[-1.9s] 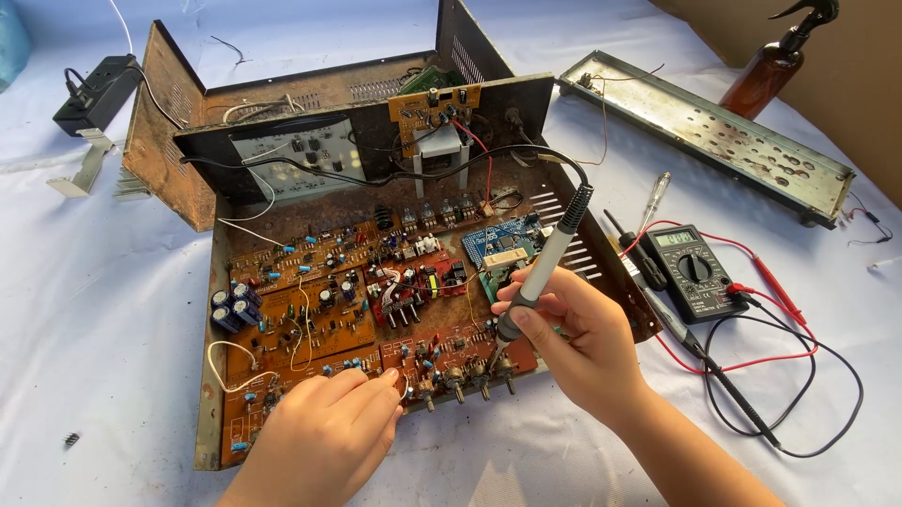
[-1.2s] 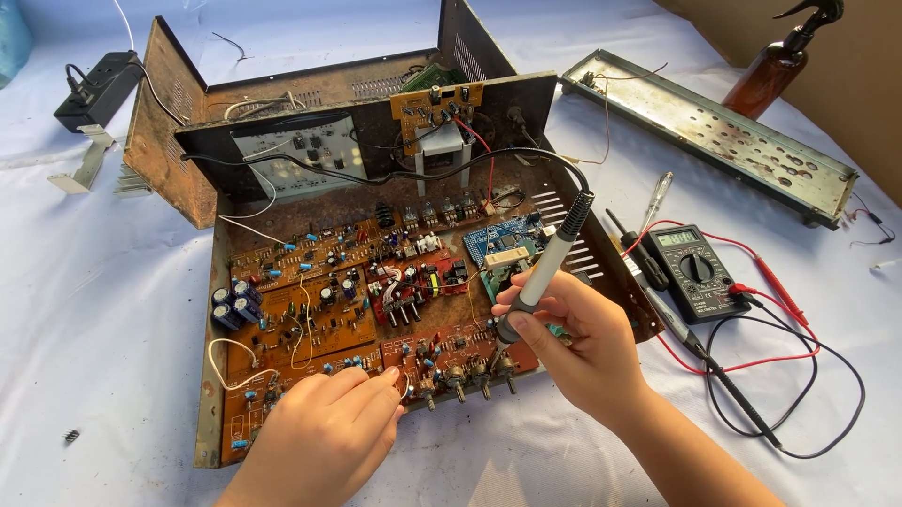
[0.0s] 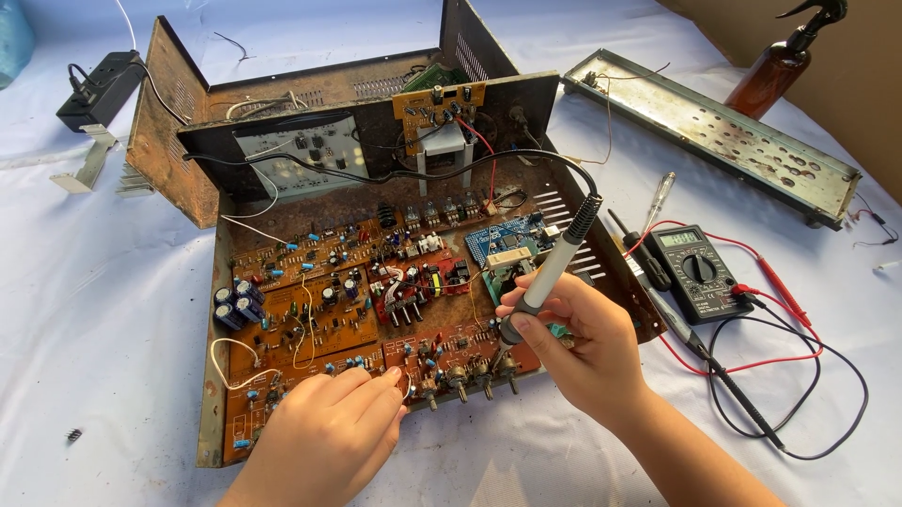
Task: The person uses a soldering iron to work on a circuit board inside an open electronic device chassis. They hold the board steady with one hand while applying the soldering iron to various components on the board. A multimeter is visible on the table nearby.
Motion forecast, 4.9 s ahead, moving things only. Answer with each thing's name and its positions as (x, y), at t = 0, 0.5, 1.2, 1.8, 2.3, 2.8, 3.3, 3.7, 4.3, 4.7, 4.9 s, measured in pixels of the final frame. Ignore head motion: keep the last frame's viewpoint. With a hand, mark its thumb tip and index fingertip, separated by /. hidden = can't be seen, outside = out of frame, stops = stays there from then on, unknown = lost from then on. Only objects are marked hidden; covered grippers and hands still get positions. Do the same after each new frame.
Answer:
grey soldering iron: (551, 272) (558, 268) (567, 268) (559, 275) (557, 271) (557, 270) (558, 271) (569, 257) (565, 253) stops
right hand: (519, 319)/(515, 292) (527, 310)/(525, 281) (533, 310)/(531, 280) (527, 315)/(520, 290) (524, 314)/(517, 294) (523, 312)/(518, 290) (523, 313)/(516, 294) (539, 300)/(530, 273) (535, 297)/(525, 273) stops

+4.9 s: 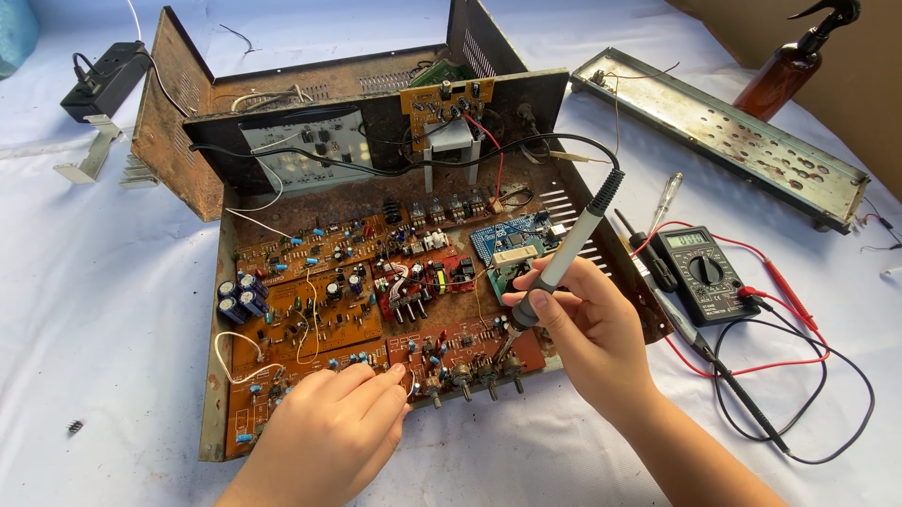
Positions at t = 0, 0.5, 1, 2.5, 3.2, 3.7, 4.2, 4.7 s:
grey soldering iron: (569, 249) (565, 256) (558, 266) (595, 248) (589, 248) (596, 251) (602, 267) (598, 252)
right hand: (539, 295)/(532, 271) (534, 301)/(527, 284) (528, 315)/(525, 287) (559, 280)/(557, 269) (554, 281)/(550, 268) (561, 285)/(560, 269) stops

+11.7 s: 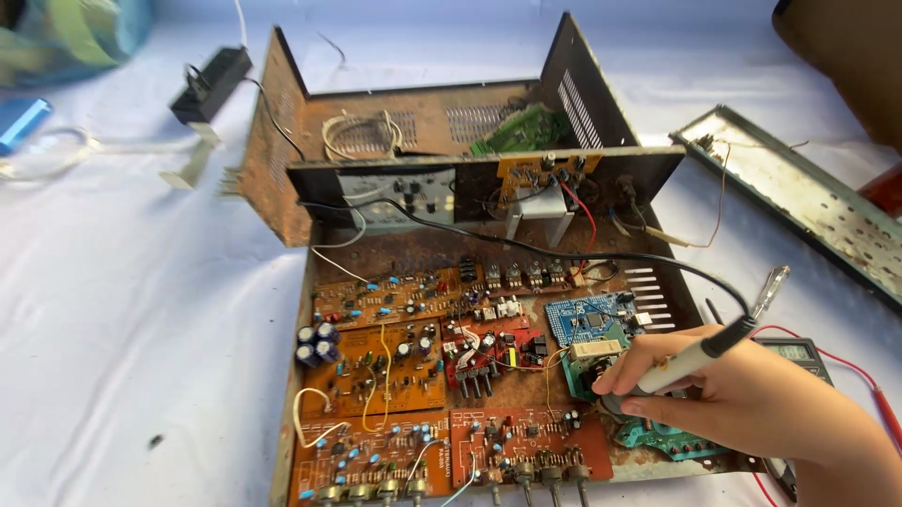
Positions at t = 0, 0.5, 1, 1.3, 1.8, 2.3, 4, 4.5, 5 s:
grey soldering iron: (671, 372) (655, 353) (652, 341) (637, 288) (645, 307) (641, 333) (613, 397) (604, 408) (607, 414)
right hand: (627, 406)/(617, 402) (619, 397)/(598, 395) (616, 387)/(606, 377) (610, 313)/(608, 303) (606, 342)/(611, 326) (604, 389)/(607, 366) (595, 439)/(593, 443) (595, 453)/(593, 450) (599, 458)/(612, 459)

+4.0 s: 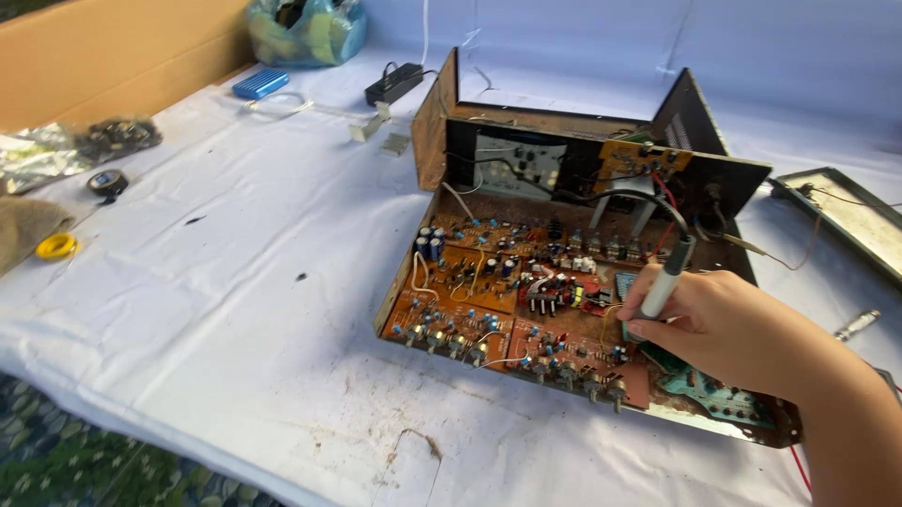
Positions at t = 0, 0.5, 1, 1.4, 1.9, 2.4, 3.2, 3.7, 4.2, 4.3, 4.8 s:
grey soldering iron: (658, 294) (649, 291) (650, 291) (655, 295) (652, 293) (648, 283) (701, 317) (687, 352) (672, 357) (680, 351) (705, 331)
right hand: (637, 323)/(634, 335) (634, 324)/(633, 330) (637, 324)/(647, 332) (635, 327)/(639, 336) (628, 321)/(627, 334) (628, 315)/(637, 319) (663, 336)/(668, 310) (640, 359)/(644, 340) (625, 362)/(642, 347) (630, 357)/(647, 343) (653, 342)/(662, 328)

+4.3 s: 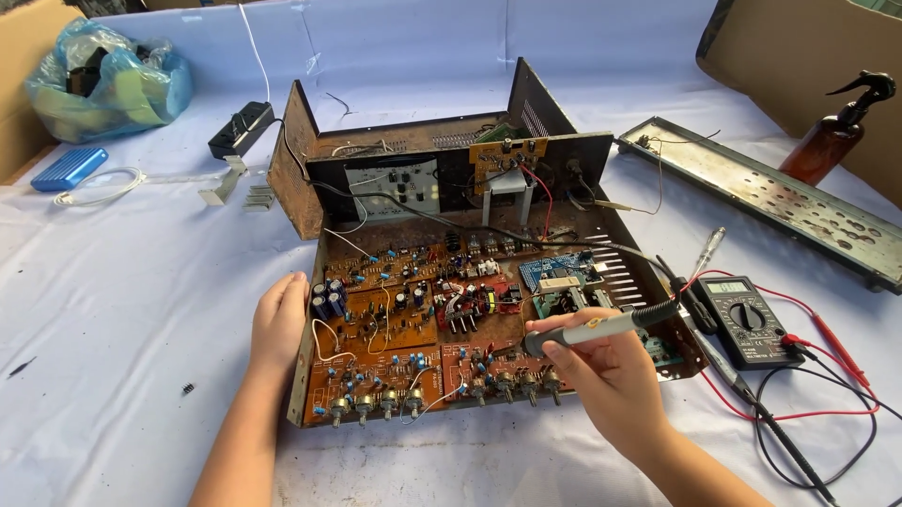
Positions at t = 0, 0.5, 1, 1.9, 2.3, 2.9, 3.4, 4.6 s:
grey soldering iron: (593, 330) (607, 302) (593, 307) (583, 368) (579, 375) (573, 385) (576, 399) (566, 420)
reddish-brown circuit board with four knobs: (505, 370) (505, 370) (519, 398) (522, 395) (522, 398) (522, 400) (535, 418) (519, 451)
right hand: (555, 349)/(564, 333) (569, 327)/(573, 311) (564, 339)/(565, 322) (565, 379)/(566, 377) (572, 389)/(561, 368) (575, 390)/(560, 361) (590, 403)/(567, 383) (582, 430)/(589, 424)

